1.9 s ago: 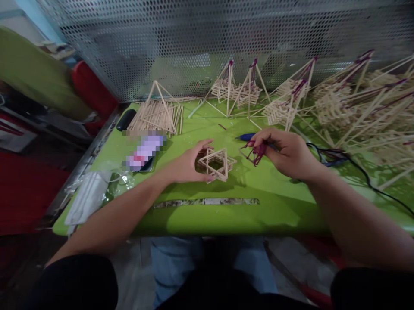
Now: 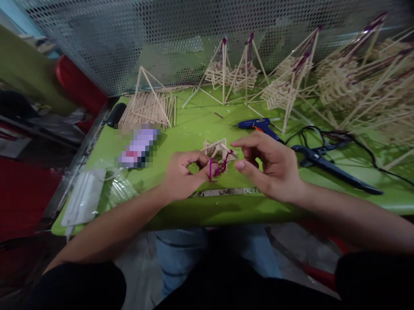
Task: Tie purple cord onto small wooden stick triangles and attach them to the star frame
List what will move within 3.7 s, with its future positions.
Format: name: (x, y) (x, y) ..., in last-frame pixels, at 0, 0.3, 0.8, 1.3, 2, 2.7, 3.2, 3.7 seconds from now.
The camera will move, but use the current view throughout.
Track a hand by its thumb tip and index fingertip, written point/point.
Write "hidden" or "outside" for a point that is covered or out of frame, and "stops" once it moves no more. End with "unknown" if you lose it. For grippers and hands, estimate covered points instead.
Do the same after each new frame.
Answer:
small wooden stick triangle with purple cord: (219, 164) (223, 169) (221, 167) (221, 167) (212, 157) (205, 150) (200, 145) (194, 144)
left hand: (227, 170)/(212, 173) (227, 173)/(212, 176) (220, 168)/(211, 172) (218, 169)/(210, 176) (216, 160)/(204, 166) (211, 157)/(201, 159) (204, 150)/(195, 153) (193, 146)/(189, 150)
right hand: (232, 164)/(230, 149) (228, 165)/(229, 161) (229, 164)/(227, 158) (236, 159)/(233, 159) (242, 134)/(245, 135) unknown

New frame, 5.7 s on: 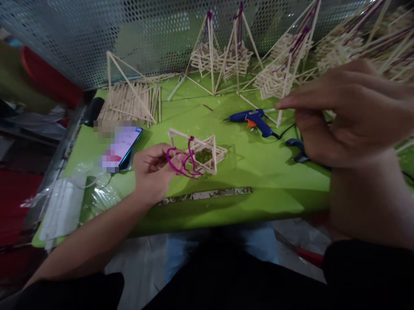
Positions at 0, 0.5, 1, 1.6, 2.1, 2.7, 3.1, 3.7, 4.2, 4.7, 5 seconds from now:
small wooden stick triangle with purple cord: (184, 155) (189, 156) (194, 160) (181, 155) (188, 152) (190, 155) (190, 156) (190, 157) (192, 159) (186, 154) (181, 152)
left hand: (185, 156)/(181, 157) (190, 158)/(183, 162) (197, 164)/(188, 165) (188, 154)/(180, 158) (191, 157)/(183, 160) (192, 159)/(186, 162) (193, 158)/(187, 163) (197, 162)/(190, 164) (200, 166)/(191, 166) (192, 155)/(186, 158) (184, 149)/(182, 156)

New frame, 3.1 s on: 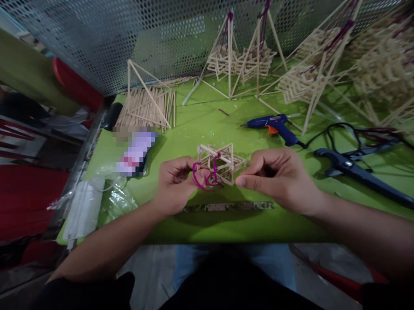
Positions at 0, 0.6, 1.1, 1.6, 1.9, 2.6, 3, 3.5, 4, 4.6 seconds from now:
small wooden stick triangle with purple cord: (208, 168) (209, 170) (210, 171) (205, 167) (200, 165) (199, 168) (198, 168) (197, 180) (196, 178) (198, 171)
left hand: (212, 171)/(205, 175) (218, 177)/(209, 177) (220, 181)/(209, 179) (212, 170)/(204, 171) (204, 163)/(200, 168) (201, 172)/(201, 178) (200, 172)/(202, 176) (196, 194)/(197, 191) (188, 188)/(198, 188) (197, 176)/(203, 177)
right hand: (230, 188)/(247, 184) (240, 167)/(260, 174) (259, 148)/(266, 178) (238, 164)/(226, 155) (237, 181)/(217, 154) (229, 187)/(208, 166) (230, 186)/(213, 165) (232, 193)/(210, 184) (232, 194)/(210, 184) (234, 187)/(216, 158)

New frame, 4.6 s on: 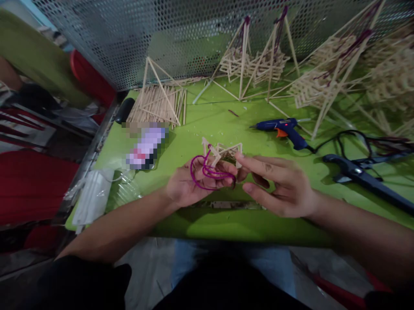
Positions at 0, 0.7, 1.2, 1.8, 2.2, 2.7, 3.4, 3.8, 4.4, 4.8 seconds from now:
small wooden stick triangle with purple cord: (211, 165) (228, 173) (242, 169) (245, 154) (238, 170) (240, 163) stops
left hand: (211, 169)/(214, 172) (237, 180)/(230, 181) (219, 168)/(217, 161) (159, 128)/(162, 134) (234, 181)/(230, 179) (201, 143)/(202, 146) (194, 138)/(192, 139) (194, 137)/(194, 139) (195, 140)/(193, 141) (196, 139)/(193, 143)
right hand: (244, 183)/(232, 152) (237, 181)/(232, 169) (252, 168)/(255, 164) (260, 148)/(263, 150) (249, 165)/(249, 163) (253, 155)/(260, 155) stops

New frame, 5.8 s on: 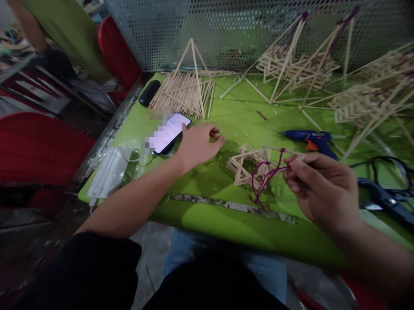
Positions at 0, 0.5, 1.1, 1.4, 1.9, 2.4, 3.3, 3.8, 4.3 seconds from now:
left hand: (224, 136)/(219, 139) (225, 138)/(219, 135) (227, 142)/(219, 132) (222, 155)/(213, 132) (219, 159)/(213, 134) (235, 153)/(231, 154) (240, 162)/(234, 161) (224, 144)/(213, 129) (233, 146)/(235, 150)

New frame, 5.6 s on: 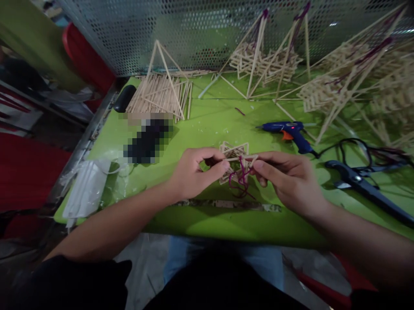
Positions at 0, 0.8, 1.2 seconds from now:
left hand: (230, 163)/(224, 172) (238, 168)/(231, 168) (232, 162)/(224, 169)
right hand: (247, 165)/(246, 163) (251, 166)/(250, 153) (246, 179)/(242, 154)

